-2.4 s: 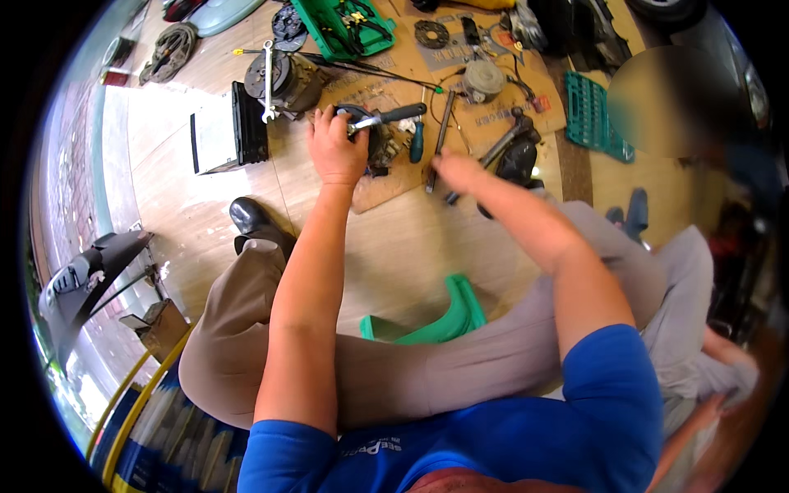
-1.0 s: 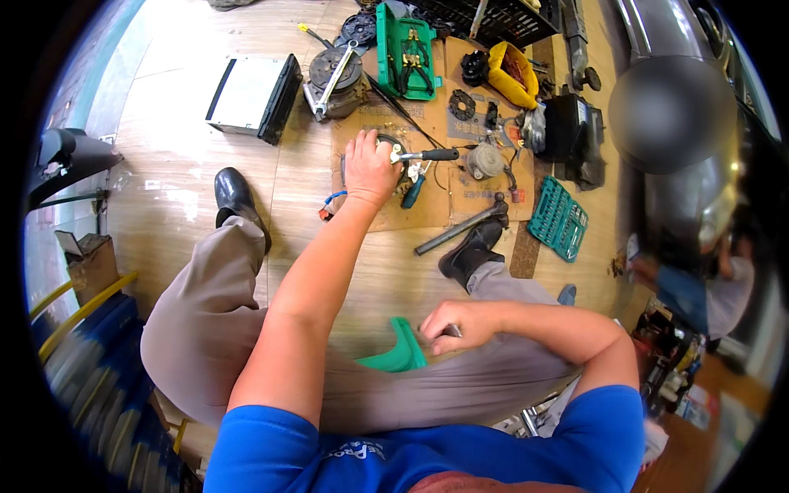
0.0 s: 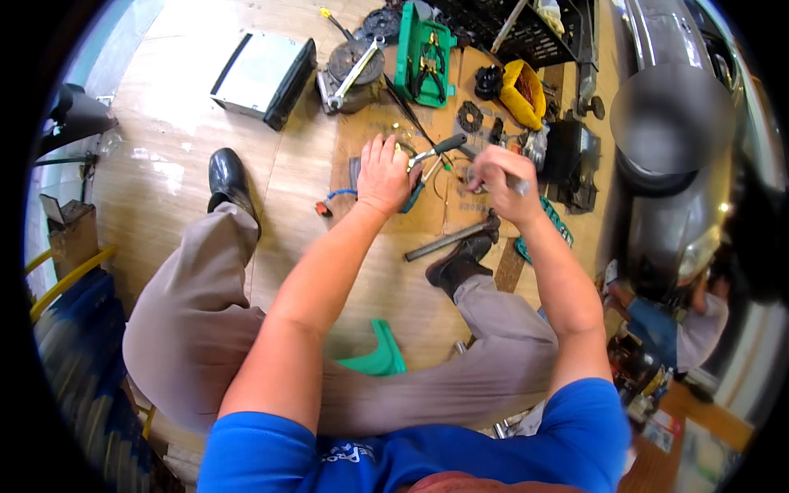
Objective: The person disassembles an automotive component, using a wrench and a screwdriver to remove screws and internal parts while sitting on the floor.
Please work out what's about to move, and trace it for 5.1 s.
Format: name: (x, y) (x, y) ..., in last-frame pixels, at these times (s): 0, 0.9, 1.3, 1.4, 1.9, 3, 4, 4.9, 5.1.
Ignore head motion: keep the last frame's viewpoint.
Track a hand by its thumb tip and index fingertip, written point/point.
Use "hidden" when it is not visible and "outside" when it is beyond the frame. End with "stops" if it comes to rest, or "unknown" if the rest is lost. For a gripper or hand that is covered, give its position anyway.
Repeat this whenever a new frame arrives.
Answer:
AC compressor with black clutch pulley: (380, 175) (385, 176) (389, 176) (396, 174) (399, 178) (396, 169) (399, 171) (405, 170) (399, 171)
ratchet wrench with black handle: (436, 149) (436, 149) (436, 149) (436, 149) (436, 149) (422, 189) (403, 185) (415, 189) (407, 188)
dark metal rod: (515, 184) (493, 175) (457, 204) (459, 210) (406, 224) stops
left hand: (421, 166)/(403, 155) (418, 166)/(404, 157) (412, 161)/(400, 151) (412, 161)/(400, 150) (403, 169)/(395, 154) (387, 148)/(377, 143) (403, 149)/(392, 140) (404, 144)/(395, 136) (395, 143)/(394, 132)
right hand: (471, 205)/(472, 216) (474, 166)/(470, 183) (446, 196)/(453, 206) (422, 220)/(427, 222) (445, 185)/(448, 176) (422, 204)/(426, 193) (401, 174)/(418, 154) (406, 200)/(428, 172) (407, 190)/(426, 168)

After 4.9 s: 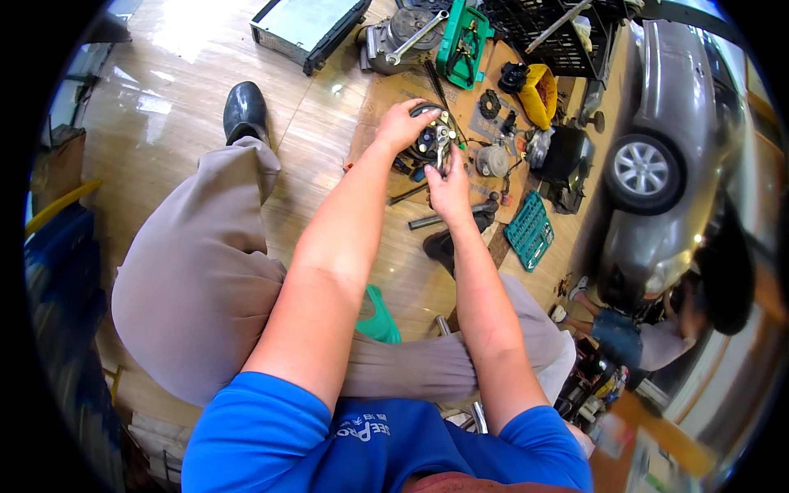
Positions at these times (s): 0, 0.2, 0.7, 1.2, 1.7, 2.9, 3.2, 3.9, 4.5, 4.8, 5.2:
AC compressor with black clutch pulley: (428, 138) (421, 138) (428, 138) (424, 136) (421, 133) (435, 130) (417, 137) (362, 131) (360, 143) (363, 146) (366, 153)
ratchet wrench with black handle: (443, 157) (436, 154) (442, 158) (440, 155) (441, 153) (446, 171) (416, 173) (401, 175) (396, 162) (398, 155) (398, 162)
left hand: (435, 113)/(422, 104) (425, 110)/(422, 100) (430, 111)/(423, 101) (427, 112)/(419, 100) (416, 102)/(421, 103) (435, 121)/(429, 99) (425, 119)/(418, 102) (416, 128)/(399, 111) (403, 125)/(399, 108) (403, 132)/(417, 126) (401, 136)/(414, 136)
right hand: (427, 166)/(450, 144) (430, 157)/(449, 139) (429, 157)/(452, 137) (430, 159)/(451, 134) (431, 155)/(452, 129) (431, 147)/(461, 124) (435, 127)/(439, 130) (424, 139)/(394, 140) (401, 149)/(393, 157) (405, 159)/(399, 158) (405, 161)/(403, 154)

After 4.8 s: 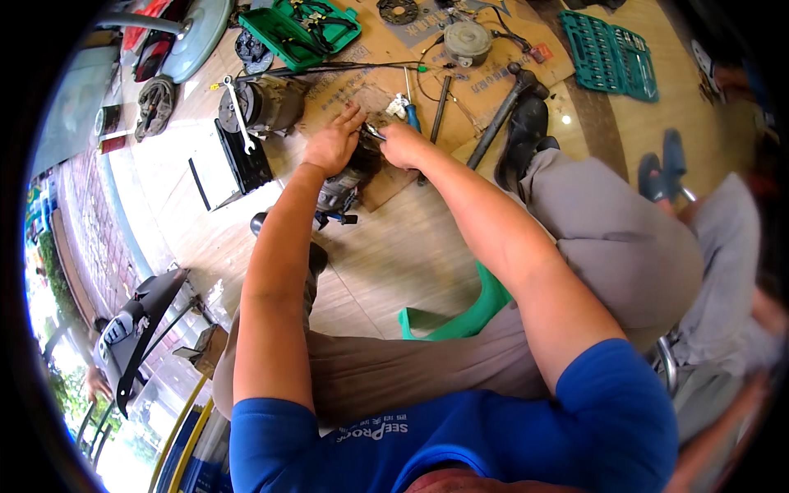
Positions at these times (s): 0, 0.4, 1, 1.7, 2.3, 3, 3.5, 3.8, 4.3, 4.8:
AC compressor with black clutch pulley: (344, 179) (351, 180) (351, 179) (359, 177) (360, 170) (363, 165) (364, 165) (368, 166) (379, 158) (363, 166)
ratchet wrench with black handle: (387, 143) (395, 146) (398, 146) (389, 105) stops
dark metal rod: (439, 117) (439, 117) (439, 117) (448, 127) (456, 126) (417, 87) (405, 135) (347, 70) (429, 121) (439, 131)
left hand: (357, 133)/(366, 111) (359, 137)/(372, 121) (364, 140)/(379, 123) (378, 131)/(388, 118) (360, 114)/(355, 102) (367, 111)/(357, 101) (366, 112)/(357, 102) (352, 110)/(356, 103) (366, 110)/(364, 109) (363, 113)/(365, 109)
right hand: (387, 144)/(387, 145) (390, 146)/(388, 139) (388, 152)/(389, 146) (441, 152)/(454, 152) (454, 140)/(462, 144) (420, 126)/(428, 137) (416, 162)/(428, 168) (368, 111)/(387, 119) (431, 176)/(440, 181) (441, 159)/(448, 170)

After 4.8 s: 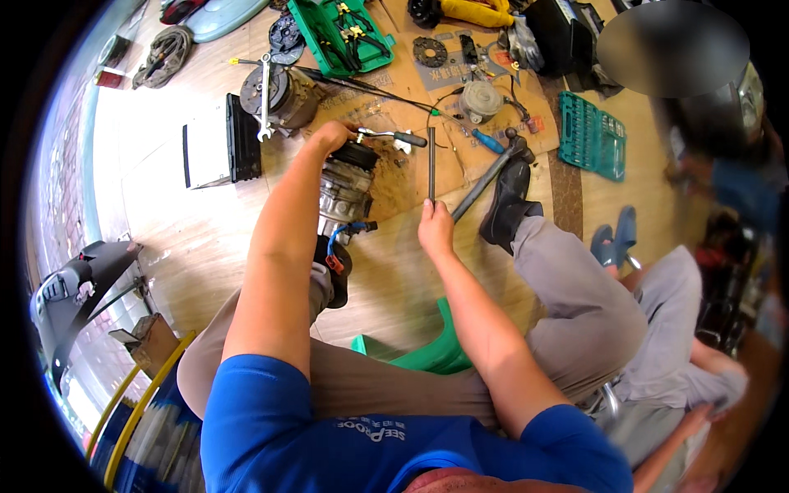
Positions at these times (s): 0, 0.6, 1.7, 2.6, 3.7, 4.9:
ratchet wrench with black handle: (393, 136) (393, 136) (380, 137) (370, 144) (386, 197) hidden
dark metal rod: (432, 173) (449, 158) (465, 154) stops
left hand: (360, 137)/(362, 133) (356, 139)/(359, 130) (335, 139)/(329, 139) (336, 143)/(326, 143) (368, 167)/(363, 152) (342, 157)/(342, 139)
right hand: (427, 198)/(429, 209) (446, 179)/(455, 179) (385, 141)/(380, 144) (373, 151)/(363, 147) (376, 183)/(379, 168) (409, 186)/(404, 162)

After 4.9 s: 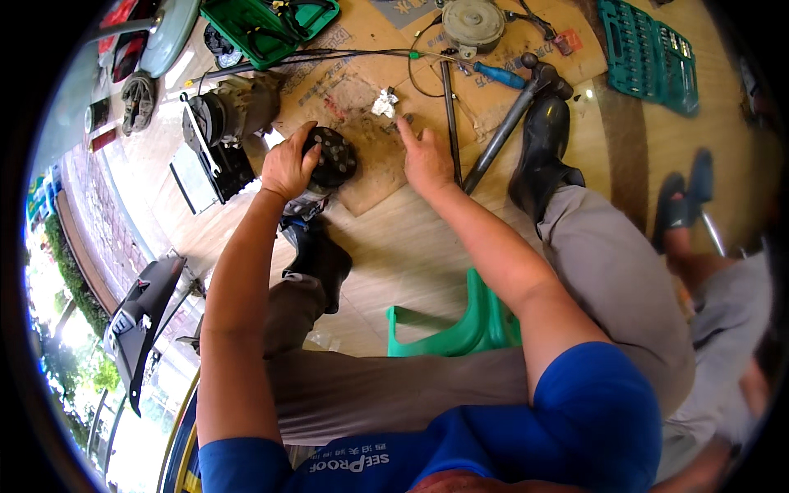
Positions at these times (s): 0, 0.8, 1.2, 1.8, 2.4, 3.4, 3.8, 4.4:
blue-handled screwdriver: (486, 70) (486, 70) (486, 70) (486, 70) (437, 102) (369, 118) (366, 124) (369, 117)
right hand: (413, 149)/(399, 121) (473, 78)/(477, 75) (435, 98)/(436, 96) (431, 97)/(439, 93) (443, 118)/(440, 99) (367, 102)/(373, 92) (368, 107)/(375, 95) (369, 91)/(375, 78)

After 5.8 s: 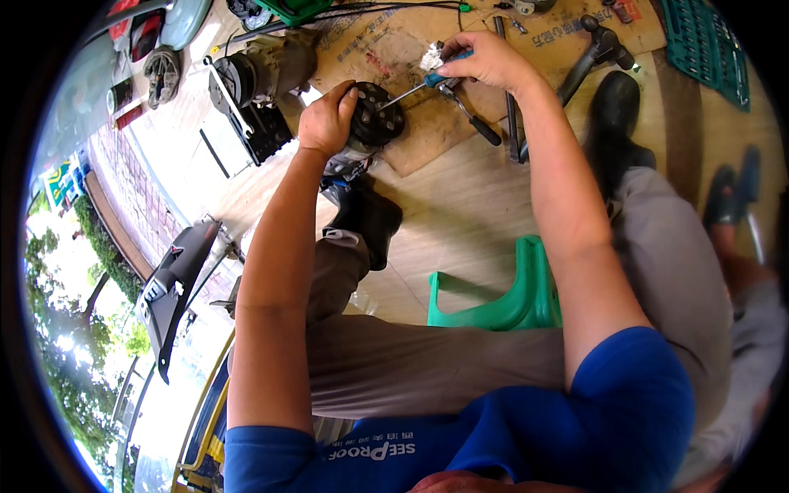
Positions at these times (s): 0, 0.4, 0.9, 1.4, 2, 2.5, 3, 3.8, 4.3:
AC compressor with black clutch pulley: (366, 127) (366, 126) (364, 126) (370, 136) (365, 142) (369, 137) (367, 131) (381, 131) (383, 130)
ratchet wrench with black handle: (469, 116) (469, 116) (469, 116) (469, 116) (469, 116) (469, 116) (473, 114) (476, 82) (523, 53)
blue-handled screwdriver: (430, 81) (419, 66) (437, 41) (426, 38) outside (628, 21) stops
left hand: (355, 92)/(354, 83) (353, 91)/(352, 84) (354, 91)/(353, 82) (379, 95)/(369, 83) (395, 95)/(379, 80) (397, 100)/(381, 82) (394, 101)/(373, 88) (383, 102)/(370, 85) (381, 100)/(368, 82)
right hand: (439, 70)/(440, 57) (418, 29)/(424, 26) outside/(464, 8) (429, 44)/(420, 38) (635, 7)/outside (621, 33)/(631, 36) (447, 95)/(447, 86) (440, 54)/(436, 59) (486, 13)/(477, 21)

